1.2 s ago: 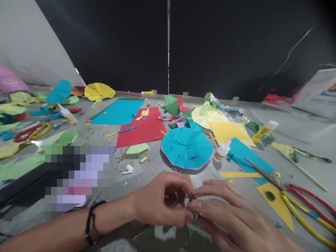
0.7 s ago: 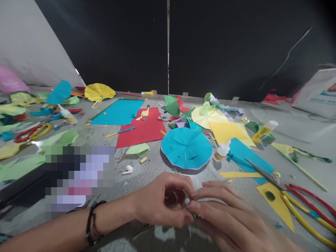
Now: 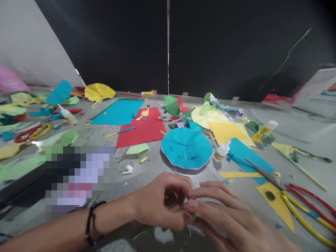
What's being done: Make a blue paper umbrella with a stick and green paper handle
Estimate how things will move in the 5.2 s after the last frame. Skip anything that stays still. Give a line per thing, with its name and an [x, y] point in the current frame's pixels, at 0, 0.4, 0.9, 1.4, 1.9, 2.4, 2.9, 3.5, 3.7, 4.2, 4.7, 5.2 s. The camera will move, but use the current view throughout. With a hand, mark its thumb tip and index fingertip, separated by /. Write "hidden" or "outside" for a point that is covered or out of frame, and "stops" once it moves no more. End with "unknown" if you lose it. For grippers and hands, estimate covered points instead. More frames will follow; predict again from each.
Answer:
light green paper strip: [194, 218] [193, 218] [189, 215] [189, 215] [185, 212] [186, 210] [177, 212] [173, 214] [176, 213] [186, 210] [187, 208] [192, 198]
left hand: [194, 229]/[189, 211] [192, 232]/[189, 212] [193, 234]/[191, 212] [193, 235]/[191, 213] [192, 232]/[190, 211] [197, 235]/[192, 211] [188, 230]/[185, 210] [188, 236]/[187, 222] [189, 239]/[194, 225] [196, 248]/[190, 211] [196, 243]/[191, 210] [197, 216]/[190, 196]
right hand: [204, 216]/[189, 208] [203, 215]/[189, 208] [202, 215]/[190, 213] [202, 215]/[191, 211] [203, 215]/[192, 209] [204, 214]/[194, 211] [203, 214]/[189, 207] [205, 215]/[180, 212] [205, 214]/[182, 213] [204, 210]/[196, 207] [209, 206]/[200, 211] [203, 201]/[197, 186]

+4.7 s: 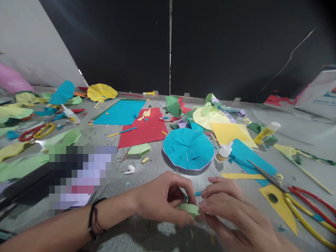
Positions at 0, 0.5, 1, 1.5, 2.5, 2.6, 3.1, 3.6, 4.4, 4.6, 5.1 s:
light green paper strip: [189, 209] [194, 199] [206, 196] [217, 197] [196, 198] [196, 197] [196, 194] [201, 198] [197, 209] [239, 228] [206, 204]
left hand: [198, 244]/[193, 210] [199, 217]/[192, 197] [193, 200]/[194, 190] [199, 206]/[201, 187] [196, 209]/[193, 200] [196, 207]/[193, 199] [199, 204]/[194, 196] [206, 204]/[198, 198] [199, 225]/[193, 213] [203, 207]/[194, 201] [207, 220]/[196, 203]
right hand: [212, 207]/[202, 212] [206, 202]/[199, 187] [210, 187]/[203, 174] [205, 195]/[203, 184] [212, 202]/[200, 203] [212, 201]/[200, 202] [213, 199]/[200, 203] [209, 199]/[203, 195] [211, 203]/[199, 200] [210, 202]/[201, 196] [209, 205]/[199, 198]

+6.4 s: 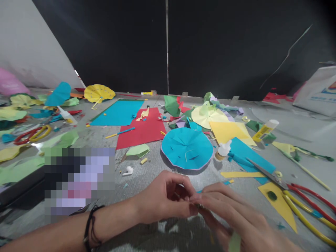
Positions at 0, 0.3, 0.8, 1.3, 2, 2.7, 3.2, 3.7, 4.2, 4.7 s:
light green paper strip: [202, 207] [204, 207] [208, 203] [227, 212] [211, 212] [212, 211] [217, 211] [217, 211] [221, 209] [223, 207]
left hand: [204, 227]/[194, 205] [204, 224]/[195, 205] [204, 227]/[194, 206] [203, 204]/[193, 196] [203, 231]/[193, 205] [204, 230]/[193, 205] [201, 202]/[189, 194] [200, 224]/[193, 201] [195, 179]/[194, 189] [200, 195]/[188, 195]
right hand: [209, 215]/[196, 202] [208, 212]/[195, 201] [210, 205]/[202, 200] [210, 203]/[203, 198] [213, 209]/[199, 206] [212, 209]/[197, 203] [212, 203]/[201, 195] [214, 205]/[201, 199] [215, 201]/[202, 194] [216, 197]/[205, 191]

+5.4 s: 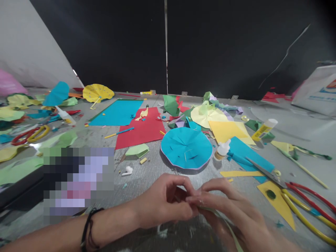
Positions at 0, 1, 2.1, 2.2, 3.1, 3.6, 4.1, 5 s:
light green paper strip: [218, 214] [214, 215] [214, 215] [211, 219] [209, 218] [212, 213] [214, 208] [207, 209]
left hand: [203, 215]/[192, 204] [206, 225]/[200, 207] [205, 238]/[192, 215] [204, 245]/[193, 221] [202, 226]/[193, 206] [205, 229]/[195, 206] [205, 220]/[192, 202] [199, 216]/[193, 202]
right hand: [210, 207]/[196, 199] [213, 209]/[207, 204] [215, 208]/[199, 205] [215, 209]/[198, 208] [209, 212]/[193, 209] [209, 208]/[198, 205] [214, 202]/[202, 201] [208, 204]/[197, 202]

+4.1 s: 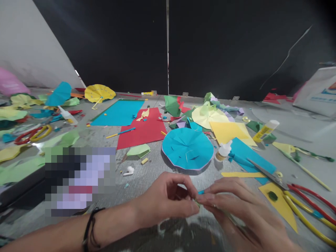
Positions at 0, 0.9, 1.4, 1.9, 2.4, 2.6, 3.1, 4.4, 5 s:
light green paper strip: [216, 209] [209, 210] [211, 199] [210, 205] [209, 202] [210, 202] [211, 202] [199, 197] [211, 208]
left hand: [207, 221]/[194, 203] [201, 217]/[195, 203] [205, 213]/[194, 202] [198, 200]/[192, 201] [196, 194]/[191, 197] [194, 199]/[188, 200] [191, 204]/[183, 192] [203, 205]/[193, 180] [203, 207]/[196, 176]
right hand: [216, 203]/[204, 202] [209, 205]/[199, 203] [212, 197]/[200, 194] [211, 199]/[195, 196] [208, 198]/[195, 193] [209, 198]/[197, 195] [209, 197]/[198, 192] [213, 196]/[200, 192] [212, 200]/[203, 195]

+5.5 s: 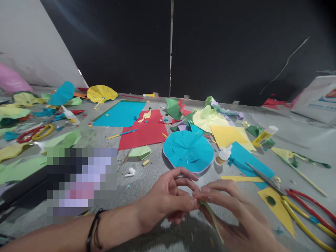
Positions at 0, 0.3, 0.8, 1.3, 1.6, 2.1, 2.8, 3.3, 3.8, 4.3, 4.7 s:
light green paper strip: [209, 212] [210, 217] [208, 218] [208, 213] [208, 212] [208, 213] [207, 204] [194, 192] [191, 171] [192, 172] [193, 178]
thin blue paper stick: [193, 198] [193, 198] [193, 198] [193, 198] [193, 198] [193, 198] [193, 198] [193, 198] [197, 197] [215, 183] [216, 187]
left hand: [203, 205]/[196, 180] [202, 212]/[197, 183] [201, 202]/[195, 179] [202, 206]/[197, 182] [203, 212]/[196, 183] [201, 217]/[197, 184] [203, 202]/[194, 182] [200, 205]/[192, 180] [192, 173]/[190, 173] [191, 167]/[188, 175] [197, 182]/[188, 179]
right hand: [208, 203]/[201, 198] [209, 208]/[198, 201] [216, 207]/[200, 210] [215, 210]/[202, 205] [206, 207]/[199, 200] [207, 207]/[195, 202] [203, 204]/[196, 195] [206, 200]/[194, 190] [205, 196]/[193, 194] [216, 184]/[209, 183] [221, 190]/[212, 190]

